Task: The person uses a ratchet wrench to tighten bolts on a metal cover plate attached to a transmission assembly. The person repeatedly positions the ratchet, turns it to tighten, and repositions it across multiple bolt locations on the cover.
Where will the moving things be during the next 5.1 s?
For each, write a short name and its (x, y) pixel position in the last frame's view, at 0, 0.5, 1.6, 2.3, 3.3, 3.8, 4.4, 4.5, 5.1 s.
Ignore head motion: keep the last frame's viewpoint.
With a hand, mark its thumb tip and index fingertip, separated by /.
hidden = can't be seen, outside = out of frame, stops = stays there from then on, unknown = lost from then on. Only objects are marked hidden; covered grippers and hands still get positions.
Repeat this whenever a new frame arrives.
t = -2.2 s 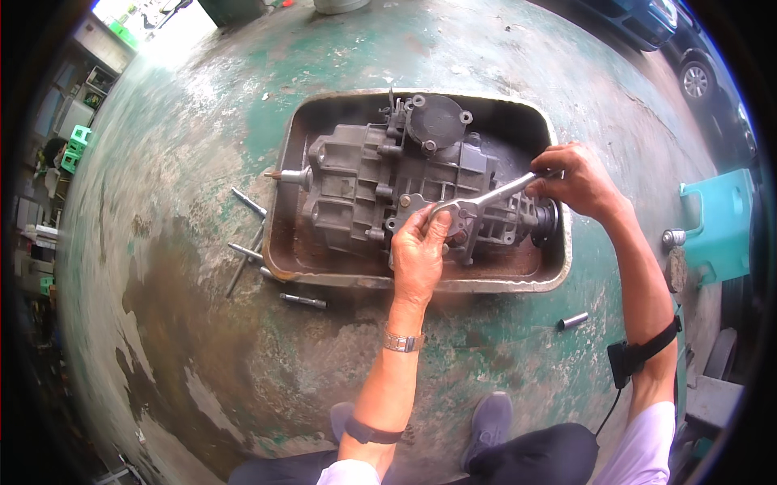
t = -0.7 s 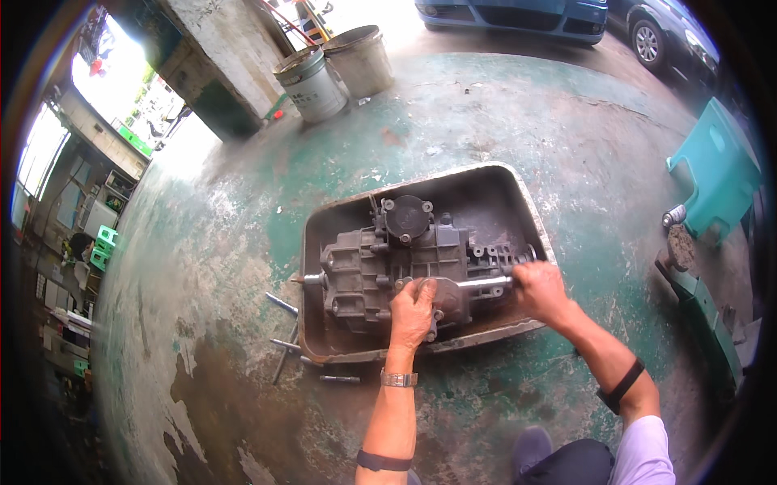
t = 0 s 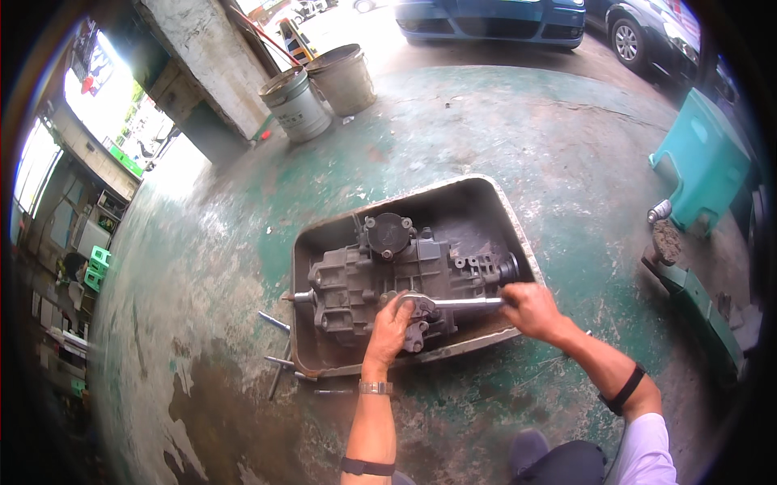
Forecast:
chrome ratchet wrench: (464, 303) (438, 338) (418, 347) (448, 285) (451, 315) (437, 327) (458, 290) (450, 268) (401, 351)
left hand: (409, 301)/(413, 294) (410, 300)/(413, 297) (392, 296)/(402, 298) (382, 299)/(391, 297) (390, 297)/(400, 296) (400, 296)/(403, 295) stops
right hand: (500, 308)/(506, 300) (460, 379)/(469, 371) (433, 399)/(436, 387) (499, 279)/(500, 272) (488, 337)/(495, 332) (469, 358)/(475, 352) (502, 289)/(505, 283) (495, 250)/(496, 244) (401, 415)/(403, 403)

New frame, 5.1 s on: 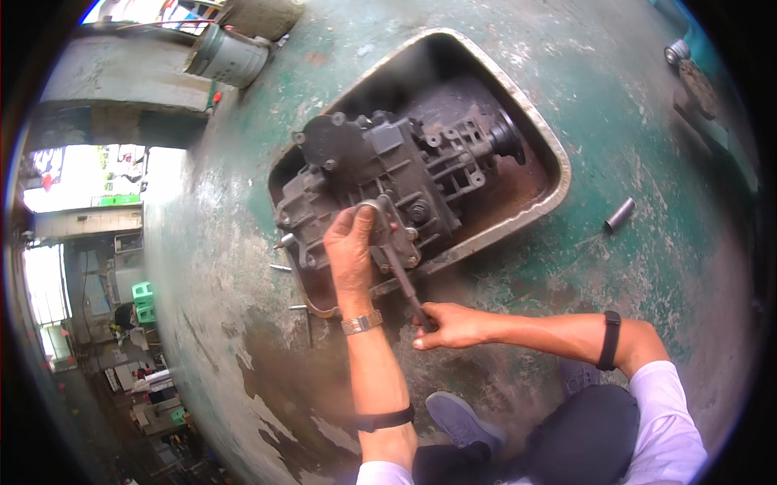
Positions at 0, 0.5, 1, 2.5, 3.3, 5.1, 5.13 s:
chrome ratchet wrench: (398, 269) (435, 167) (415, 264) (424, 179) (415, 258) (440, 208) (439, 211)
left hand: (366, 207)/(376, 205) (389, 212)/(391, 189) (387, 210)/(390, 196) (351, 217)/(368, 204) (361, 213)/(375, 200) (379, 206)/(387, 197) (378, 206)/(386, 196)
right hand: (420, 343)/(425, 324) (489, 144)/(484, 126) (441, 329)/(440, 314) (483, 159)/(489, 155) (450, 319)/(453, 300) (497, 217)/(501, 205) (497, 223)/(500, 211)

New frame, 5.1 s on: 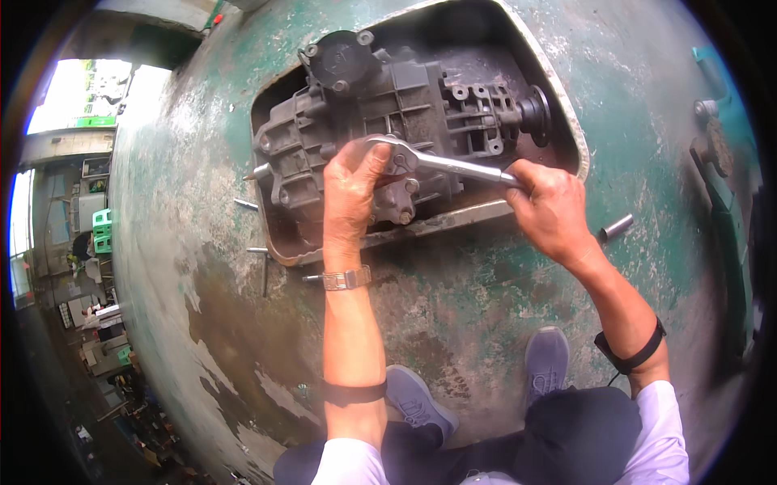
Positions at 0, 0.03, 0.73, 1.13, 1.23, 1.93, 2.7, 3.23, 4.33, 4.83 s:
chrome ratchet wrench: (452, 166) (449, 169) (433, 189) (449, 149) (446, 151) (442, 177) (443, 179) (456, 170) (450, 173) (440, 178)
left hand: (385, 146)/(392, 141) (384, 146)/(391, 138) (365, 144)/(377, 137) (375, 144)/(385, 142) (376, 142)/(389, 142) (375, 144)/(388, 145) (281, 133)/(275, 146) (267, 143)/(271, 157) (279, 178)/(288, 193) (291, 180)/(292, 192)
right hand: (509, 192)/(515, 181) (507, 198)/(513, 187) (475, 237)/(484, 224) (509, 164)/(511, 149) (504, 167)/(511, 153) (489, 210)/(500, 209) (486, 222)/(506, 223) (483, 214)/(500, 225) (484, 220)/(500, 223) (458, 218)/(474, 222)

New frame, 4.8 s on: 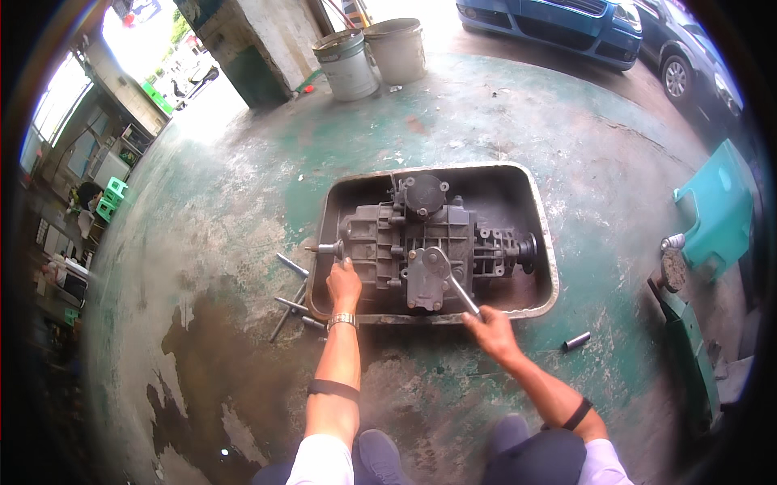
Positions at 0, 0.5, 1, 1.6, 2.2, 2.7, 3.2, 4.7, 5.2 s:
chrome ratchet wrench: (458, 289) (493, 258) (475, 335) (473, 320) (472, 299) (476, 322) (461, 343) (478, 300) (455, 340)
left hand: (348, 258)/(342, 267) (381, 253)/(380, 256) (419, 316)/(428, 312) (415, 313)/(432, 306) (441, 324)/(436, 303) (438, 315)/(437, 302) (436, 312)/(437, 301) (432, 307)/(436, 302) (428, 309)/(428, 304)
right hand: (464, 317)/(472, 324) (516, 282)/(536, 287) (503, 345)/(518, 335) (501, 326)/(517, 319) (500, 290)/(511, 280) (500, 332)/(511, 326) (466, 376)/(470, 377) (520, 295)/(524, 292) (468, 368)/(477, 365)

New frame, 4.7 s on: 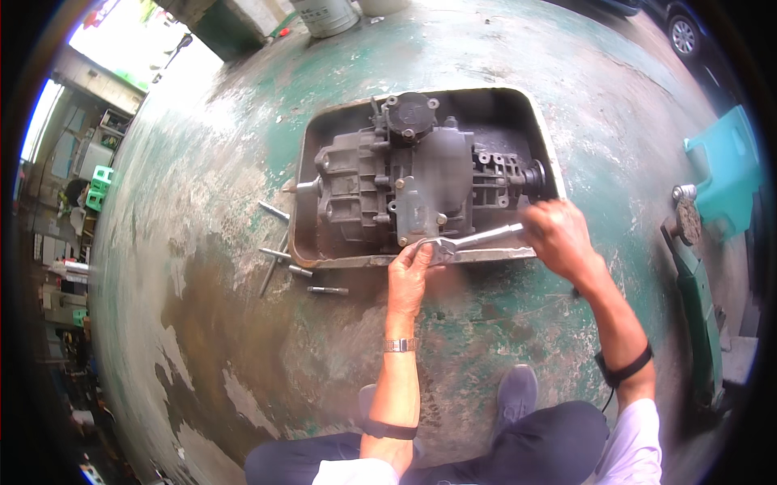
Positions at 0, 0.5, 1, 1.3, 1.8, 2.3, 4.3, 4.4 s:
chrome ratchet wrench: (480, 236) (455, 283) (439, 291) (455, 229) (421, 295) (456, 275) (411, 306) (411, 306)
left hand: (427, 245)/(432, 239) (422, 248)/(422, 242) (416, 248)/(417, 241) (407, 244)/(414, 244) (417, 247)/(416, 239) (413, 252)/(414, 238) (422, 255)/(420, 238) (422, 255)/(419, 238)
right hand: (528, 231)/(533, 227) (470, 314)/(481, 310) (452, 340)/(456, 329) (505, 217)/(507, 213) (418, 339)/(427, 332) (486, 304)/(494, 296) (403, 357)/(407, 347) (403, 357)/(406, 348)

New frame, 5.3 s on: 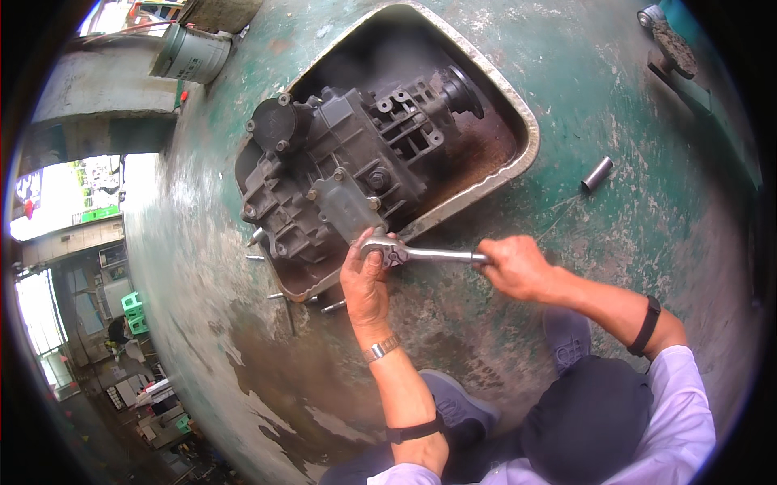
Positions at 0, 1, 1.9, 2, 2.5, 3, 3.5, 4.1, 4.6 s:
chrome ratchet wrench: (433, 255) (435, 188) (429, 193) (419, 184) (414, 281) (428, 224) (428, 256) (428, 224) (434, 245)
left hand: (375, 252)/(373, 228) (396, 231)/(386, 217) (388, 231)/(386, 218) (387, 232)/(385, 220) (387, 242)/(379, 225) (374, 244)/(373, 229) (374, 244)/(372, 228) (370, 246)/(370, 228) (382, 244)/(374, 226)
right hand: (478, 265)/(487, 260) (492, 138)/(484, 125) (488, 156)/(487, 138) (468, 133)/(461, 115) (437, 325)/(443, 314) (479, 221)/(490, 203) (468, 272)/(479, 263) (486, 215)/(494, 202) (485, 252)/(487, 247)

